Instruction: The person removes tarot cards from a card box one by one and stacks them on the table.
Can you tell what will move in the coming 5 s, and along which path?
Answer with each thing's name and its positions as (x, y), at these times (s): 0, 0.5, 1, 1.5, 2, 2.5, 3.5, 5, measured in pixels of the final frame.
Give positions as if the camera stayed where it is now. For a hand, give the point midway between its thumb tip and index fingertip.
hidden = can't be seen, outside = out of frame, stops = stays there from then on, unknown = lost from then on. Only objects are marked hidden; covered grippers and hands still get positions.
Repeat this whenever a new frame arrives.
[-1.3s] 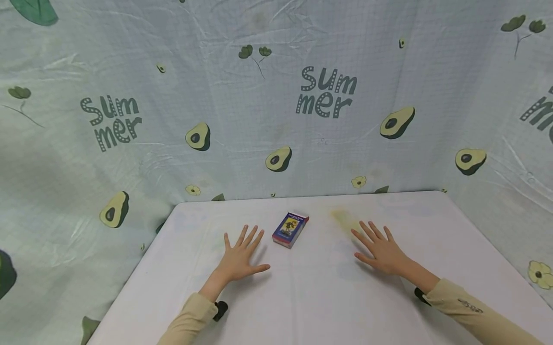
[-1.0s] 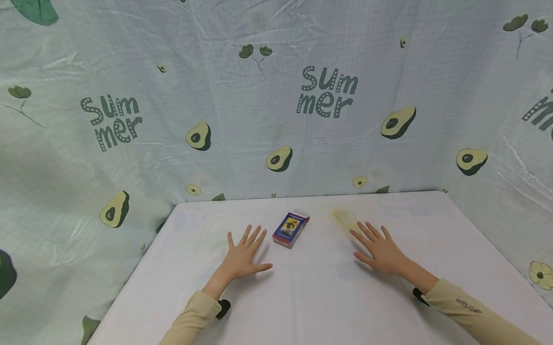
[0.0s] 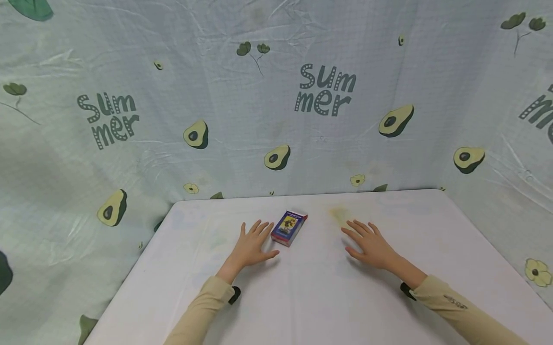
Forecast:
left hand: (272, 238) (276, 236) (278, 233) (282, 232) (289, 228) (291, 223) (287, 220) (291, 225)

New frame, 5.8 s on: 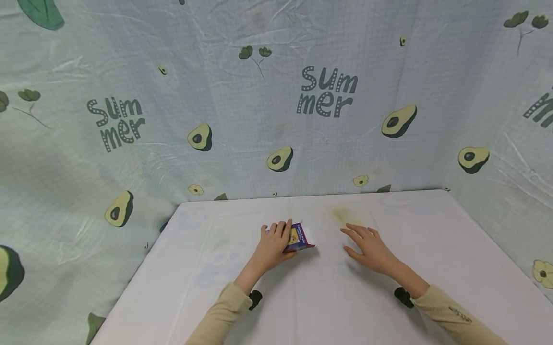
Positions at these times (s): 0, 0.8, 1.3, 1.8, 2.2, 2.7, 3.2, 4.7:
purple tarot card box: (292, 239) (290, 247) (289, 253) (289, 256) (289, 259) stops
left hand: (291, 237) (290, 248) (291, 254) (291, 257) (291, 260) (292, 264) stops

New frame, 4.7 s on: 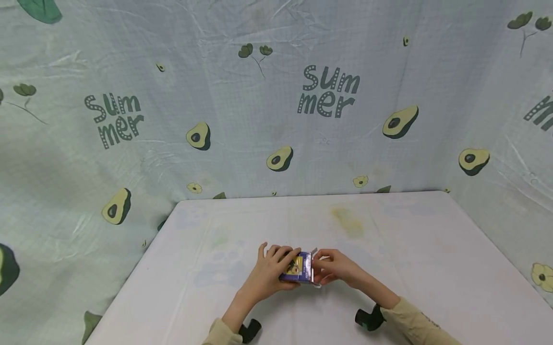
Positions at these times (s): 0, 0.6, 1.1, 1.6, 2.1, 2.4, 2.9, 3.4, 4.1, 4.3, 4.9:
purple tarot card box: (293, 265) (293, 268) (292, 269) (291, 270) (291, 269) (290, 269) (288, 269) (286, 269) (283, 270) (281, 270) (278, 269)
tarot card with red figure and yellow-green foliage: hidden hidden (313, 274) (315, 274) (316, 272) (316, 272) (317, 272) (319, 272) (329, 271) (333, 269) (341, 264)
left hand: (297, 267) (297, 269) (295, 271) (296, 271) (295, 271) (293, 271) (292, 271) (290, 272) (288, 271) (285, 271) (282, 271)
right hand: (308, 265) (309, 268) (309, 269) (311, 268) (313, 267) (315, 267) (320, 266) (327, 262) (340, 260) (345, 258) (353, 253)

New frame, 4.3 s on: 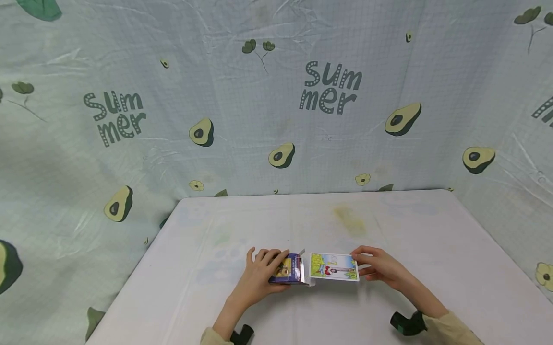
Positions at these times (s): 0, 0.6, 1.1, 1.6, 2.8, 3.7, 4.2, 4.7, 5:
tarot card with red figure and yellow-green foliage: (334, 266) (342, 261) (342, 256) (345, 248) (340, 232) stops
right hand: (346, 256) (355, 251) (357, 251) (359, 251) (348, 239) (346, 237) (349, 238) stops

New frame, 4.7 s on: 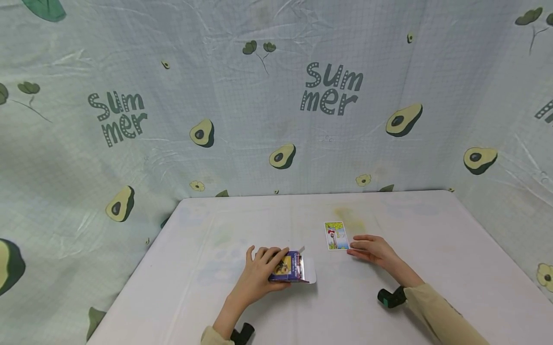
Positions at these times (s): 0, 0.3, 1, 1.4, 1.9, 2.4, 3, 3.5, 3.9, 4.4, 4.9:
right hand: (349, 241) (348, 244) (337, 254) (326, 258) (313, 264) (306, 266) (303, 266) (302, 268) (303, 269) (303, 269) (308, 269)

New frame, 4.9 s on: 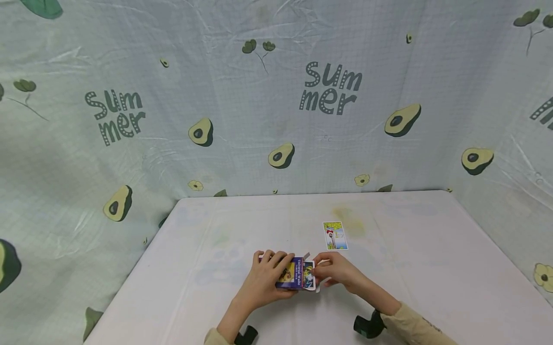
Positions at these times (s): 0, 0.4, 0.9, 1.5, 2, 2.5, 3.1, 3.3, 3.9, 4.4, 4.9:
dark blue tarot card with tower: (309, 275) (311, 276) (311, 275) (313, 274) (317, 274) (321, 273) (329, 269) (331, 267) (337, 264) (341, 254) (345, 239)
right hand: (307, 269) (309, 268) (310, 264) (317, 261) (326, 260) (333, 259) (342, 257) (345, 256) (352, 255) (357, 250) (361, 242)

